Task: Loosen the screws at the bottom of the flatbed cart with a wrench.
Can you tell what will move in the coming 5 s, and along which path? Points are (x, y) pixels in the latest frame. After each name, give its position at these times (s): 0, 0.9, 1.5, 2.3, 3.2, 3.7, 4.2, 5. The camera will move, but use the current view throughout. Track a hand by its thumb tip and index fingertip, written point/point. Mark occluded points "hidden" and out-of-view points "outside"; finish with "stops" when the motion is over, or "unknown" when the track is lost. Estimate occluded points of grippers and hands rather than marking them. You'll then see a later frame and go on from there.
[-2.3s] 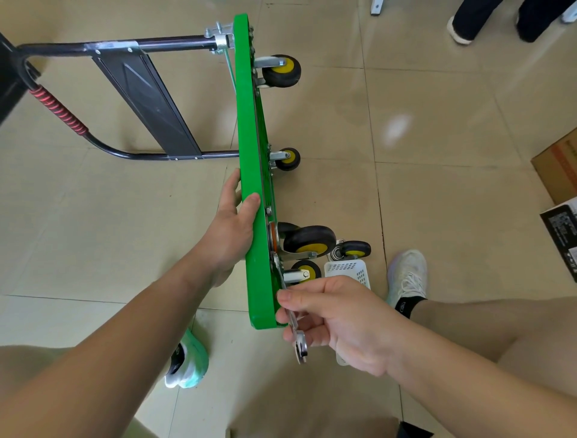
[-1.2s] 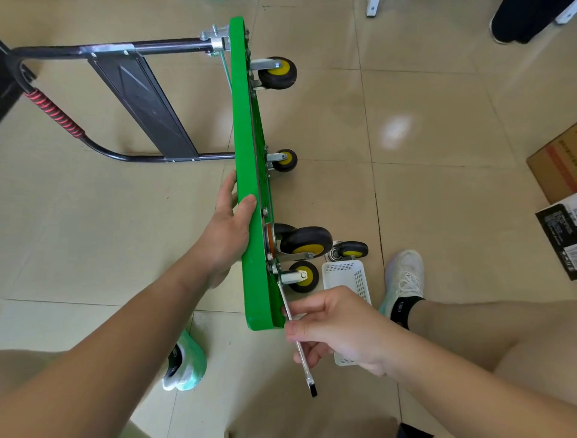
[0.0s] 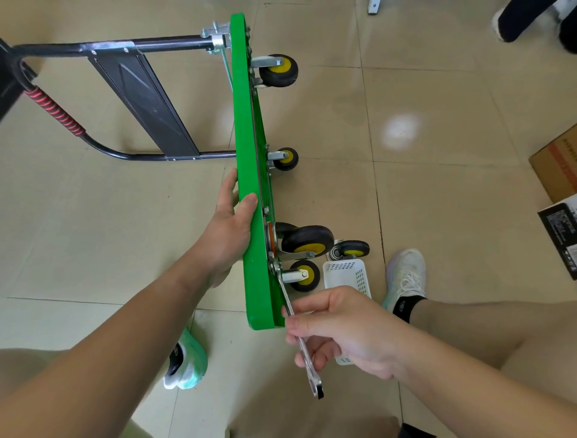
silver metal wrench: (297, 329) (285, 318) (287, 306) (289, 318) (293, 324) (288, 315) (282, 308) (293, 327)
right hand: (285, 328)/(278, 326) (270, 307)/(268, 317) (271, 294)/(269, 304) (276, 310)/(271, 313) (281, 318)/(275, 319) (274, 301)/(271, 314) (266, 293)/(269, 306) (281, 317)/(273, 311)

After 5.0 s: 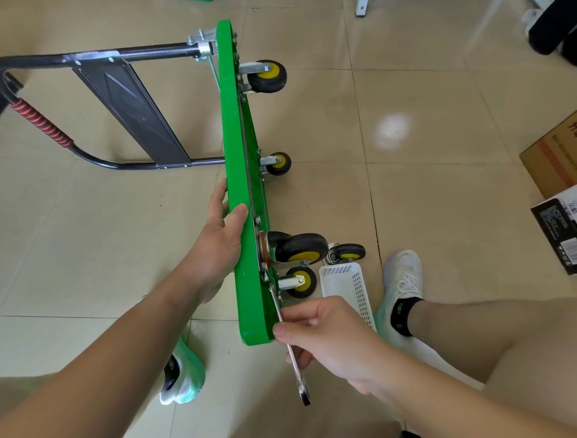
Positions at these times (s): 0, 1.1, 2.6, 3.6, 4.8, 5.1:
silver metal wrench: (288, 341) (287, 344) (289, 337) (297, 340) (283, 334) (280, 330)
right hand: (275, 331)/(267, 325) (276, 332)/(271, 338) (280, 331)/(271, 319) (288, 339)/(283, 327) (271, 325)/(262, 317) (271, 353)/(261, 309)

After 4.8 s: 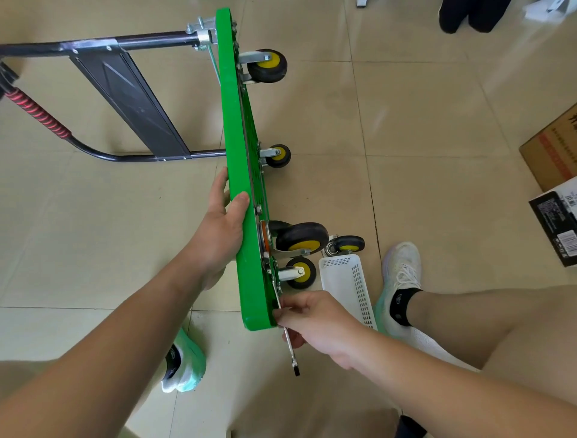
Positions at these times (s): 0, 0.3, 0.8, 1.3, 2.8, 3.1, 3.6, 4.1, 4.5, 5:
silver metal wrench: (283, 321) (280, 317) (277, 317) (276, 316) (279, 306) (277, 303) (293, 315) (283, 322) (278, 317) (278, 311)
left hand: (242, 192)/(231, 163) (243, 192)/(232, 163) (241, 192)/(232, 164) (240, 193)/(231, 164) (250, 253)/(230, 213) stops
right hand: (272, 312)/(263, 305) (272, 339)/(261, 297) (272, 348)/(267, 293) (273, 344)/(269, 285) (278, 334)/(272, 281) (280, 330)/(272, 279) (294, 349)/(272, 315) (276, 347)/(256, 323) (269, 341)/(250, 323) (269, 336)/(251, 314)

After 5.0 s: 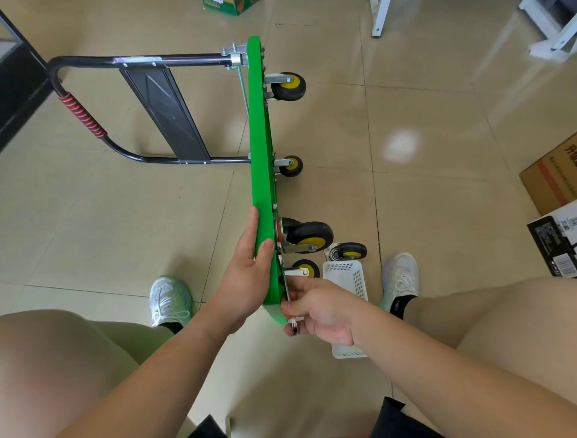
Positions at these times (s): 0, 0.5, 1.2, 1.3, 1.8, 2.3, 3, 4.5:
right hand: (277, 311)/(263, 291) (280, 308)/(262, 287) (290, 323)/(279, 283) (289, 319)/(282, 282) (289, 299)/(285, 309) (285, 306)/(277, 302) (295, 299)/(288, 287) (287, 307)/(282, 298)

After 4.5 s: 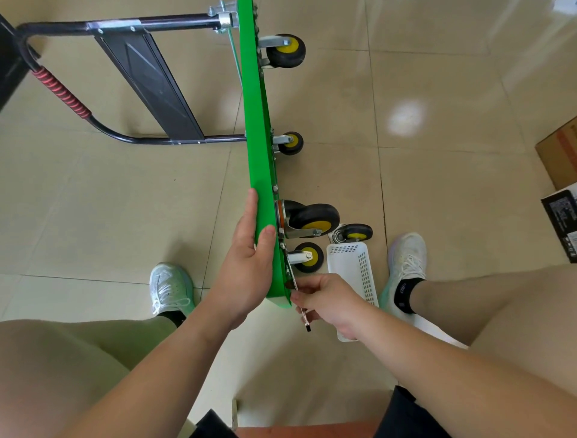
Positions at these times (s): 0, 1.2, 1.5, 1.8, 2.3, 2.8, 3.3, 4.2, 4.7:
silver metal wrench: (295, 284) (293, 286) (295, 288) (296, 291) (294, 290) (303, 288) (295, 289) (299, 306) (293, 289)
right hand: (291, 297)/(286, 287) (284, 292)/(278, 273) (288, 292)/(283, 266) (289, 296)/(283, 275) (286, 295)/(279, 272) (302, 300)/(297, 275) (287, 295)/(279, 282) (293, 314)/(290, 289) (288, 291)/(280, 285)

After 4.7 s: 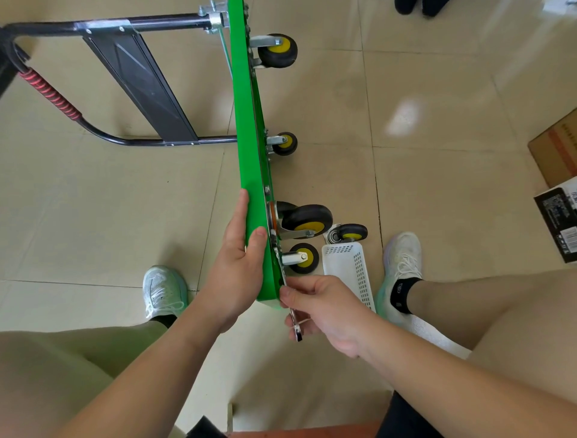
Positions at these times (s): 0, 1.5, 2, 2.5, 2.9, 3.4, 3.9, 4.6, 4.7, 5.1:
silver metal wrench: (287, 291) (286, 288) (298, 296) (287, 303) (287, 286) (287, 275) (297, 304) (287, 275) (292, 274) (295, 306)
right hand: (281, 292)/(274, 286) (279, 290)/(272, 284) (294, 306)/(289, 293) (279, 305)/(274, 301) (280, 286)/(276, 285) (284, 290)/(281, 276) (291, 307)/(287, 301) (284, 292)/(283, 278) (290, 287)/(286, 272) (286, 307)/(281, 302)

